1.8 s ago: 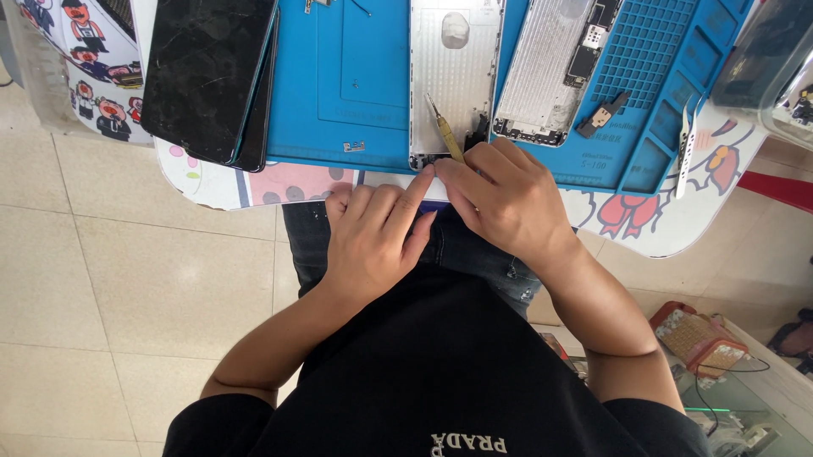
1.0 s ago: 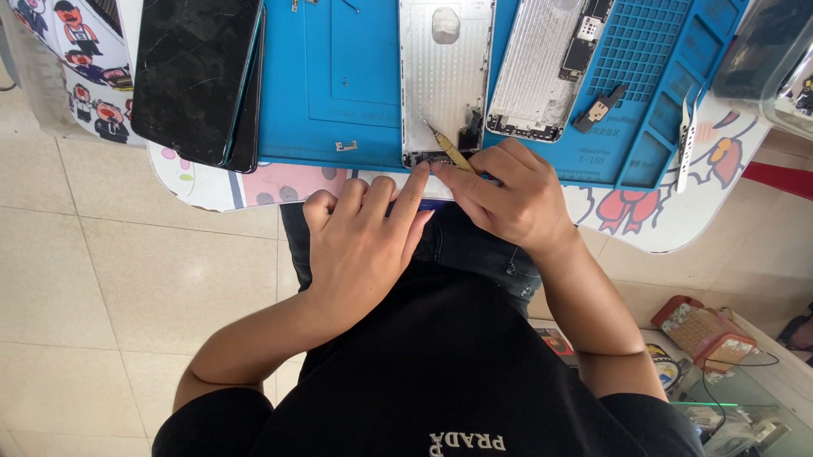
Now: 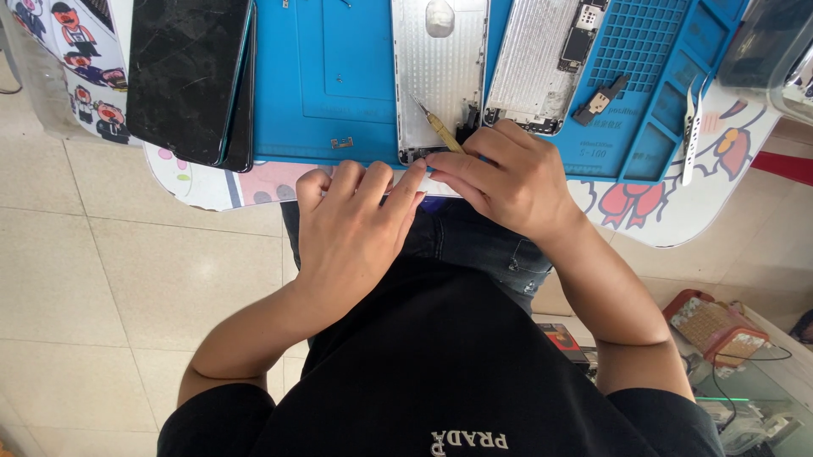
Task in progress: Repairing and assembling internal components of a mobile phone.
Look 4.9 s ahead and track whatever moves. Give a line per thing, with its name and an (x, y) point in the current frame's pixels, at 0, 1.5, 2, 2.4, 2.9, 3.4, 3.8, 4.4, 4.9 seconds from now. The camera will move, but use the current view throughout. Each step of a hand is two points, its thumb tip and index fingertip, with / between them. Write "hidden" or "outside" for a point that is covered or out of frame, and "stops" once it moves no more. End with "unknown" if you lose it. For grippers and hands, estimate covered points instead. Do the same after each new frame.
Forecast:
gold precision screwdriver: (452, 143) (459, 136) (454, 138) (455, 136) (468, 138) (423, 72) (410, 75) (489, 61) (486, 61)
left hand: (422, 200)/(417, 165) (423, 209)/(417, 164) (420, 209)/(415, 164) (416, 208)/(412, 162) (402, 189)/(407, 155) (276, 69)/(282, 19) (292, 85)/(308, 42) (404, 59)/(371, 23) (403, 56)/(375, 35)
right hand: (434, 177)/(434, 160) (436, 177)/(441, 153) (438, 173)/(434, 155) (439, 174)/(433, 153) (449, 168)/(441, 153) (413, 69)/(396, 56) (398, 82)/(379, 65) (516, 58)/(488, 50) (506, 59)/(480, 51)

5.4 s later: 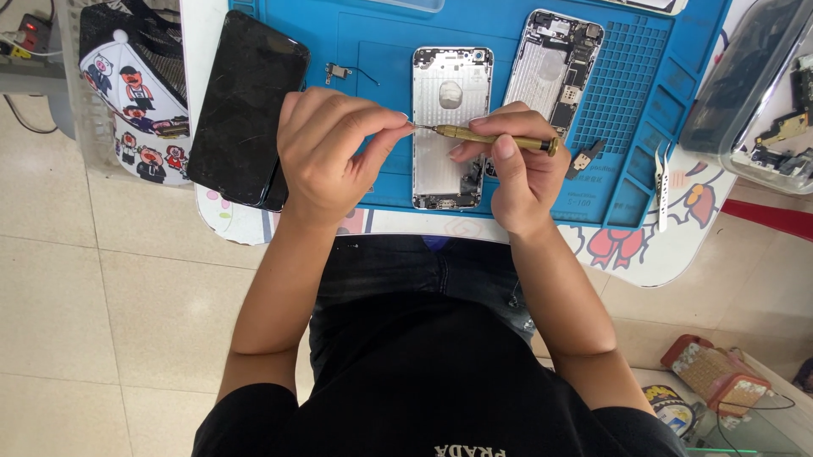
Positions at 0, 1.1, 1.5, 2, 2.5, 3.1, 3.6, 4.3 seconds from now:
gold precision screwdriver: (486, 137) (484, 142) (485, 139) (486, 148) (488, 154) (482, 163) (502, 146) (500, 216)
left hand: (414, 126)/(395, 121) (419, 135)/(395, 127) (418, 135)/(393, 127) (416, 152)/(394, 142) (413, 161)/(393, 149) (409, 164)/(391, 153) (407, 194)/(367, 129) (433, 212)/(433, 208)
right hand: (506, 137)/(485, 129) (499, 143)/(477, 132) (502, 139)/(480, 131) (503, 145)/(478, 141) (507, 154)/(479, 147) (499, 167)/(471, 156) (511, 168)/(498, 140) (467, 212)/(473, 203)

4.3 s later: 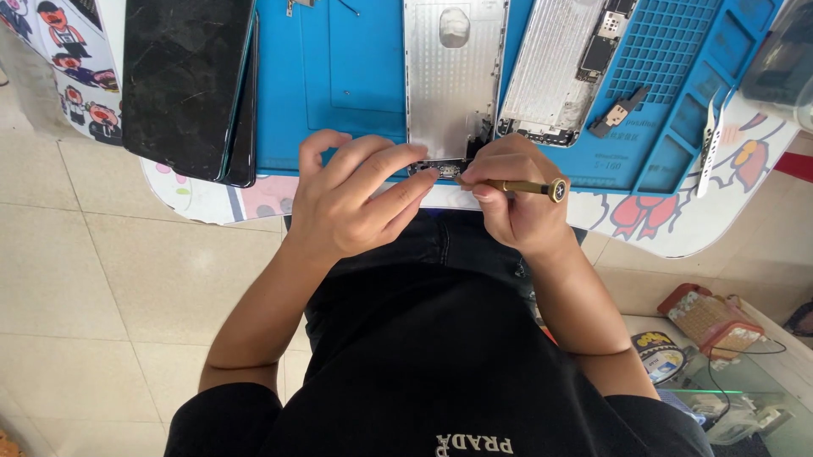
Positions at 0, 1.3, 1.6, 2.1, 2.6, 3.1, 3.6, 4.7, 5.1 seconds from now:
gold precision screwdriver: (511, 187) (456, 192) (453, 195) (456, 196) (458, 197) (461, 197) (487, 110) (446, 85) (455, 80)
left hand: (429, 181)/(429, 177) (427, 187)/(426, 178) (427, 185)/(424, 177) (428, 190)/(425, 179) (428, 190)/(425, 182) (427, 191)/(424, 182) (395, 199)/(399, 184) (362, 161)/(355, 147) (374, 117)/(348, 83)
right hand: (471, 183)/(478, 171) (444, 211)/(462, 204) (453, 231)/(456, 205) (469, 218)/(478, 216) (460, 220)/(476, 231) (455, 209)/(488, 211) (483, 103)/(498, 89) (445, 82)/(452, 73) (458, 75)/(465, 69)

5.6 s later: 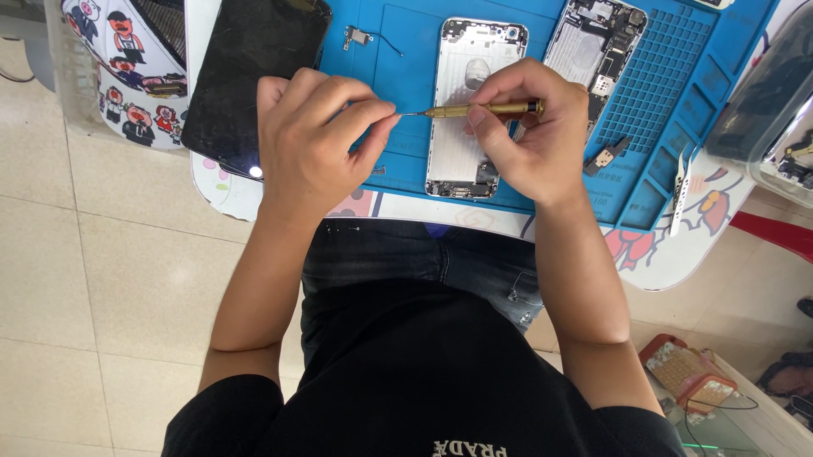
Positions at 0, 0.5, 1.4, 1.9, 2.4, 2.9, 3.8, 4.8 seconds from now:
gold precision screwdriver: (473, 110) (477, 114) (474, 116) (477, 116) (476, 120) (461, 134) (456, 134) (454, 138)
left hand: (394, 117)/(387, 113) (411, 133)/(390, 111) (410, 131)/(396, 119) (411, 129)/(399, 120) (405, 141)/(388, 128) (393, 143)/(374, 140) (387, 141)/(370, 137) (384, 148)/(365, 142)
right hand: (480, 107)/(482, 102) (484, 109)/(488, 102) (478, 113)/(481, 106) (480, 113)/(483, 106) (480, 116)/(484, 112) (466, 134)/(469, 124) (464, 135)/(465, 122) (460, 142)/(459, 126)

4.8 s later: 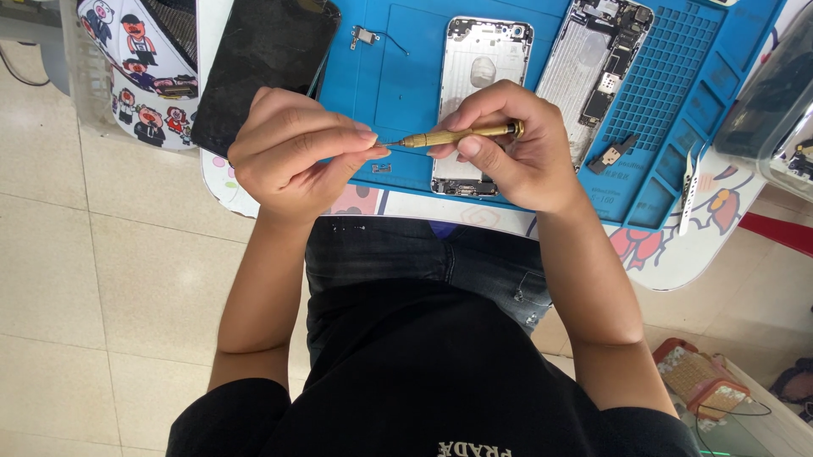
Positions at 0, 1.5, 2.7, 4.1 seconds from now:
gold precision screwdriver: (455, 136) (452, 137) (455, 132) (560, 213)
left hand: (385, 146)/(366, 140) (388, 149)/(363, 144) (380, 170)/(338, 131) (467, 208)/(464, 187)
right hand: (461, 139)/(460, 124) (459, 141)/(456, 125) (464, 139)/(463, 122) (522, 200)/(527, 193)

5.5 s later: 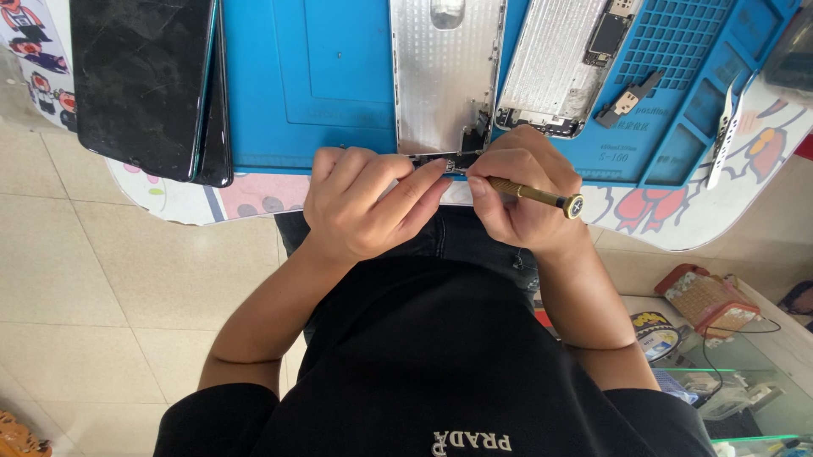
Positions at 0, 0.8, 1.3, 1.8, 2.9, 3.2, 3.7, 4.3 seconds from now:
gold precision screwdriver: (523, 192) (492, 205) hidden hidden hidden hidden (454, 181) (484, 77)
left hand: (448, 177)/(439, 159) (481, 210)/(471, 182) (477, 196)/(469, 178) (456, 187)/(460, 146) (455, 180)/(465, 142) (445, 178)/(464, 140) (457, 180)/(463, 139) (324, 119)/(319, 72)
right hand: (469, 169)/(481, 166) (455, 179)/(477, 168) (480, 239)/(481, 182) (485, 221)/(499, 200) (474, 211)/(496, 219) (469, 212)/(492, 224) (470, 215)/(493, 218) (480, 80)/(503, 60)

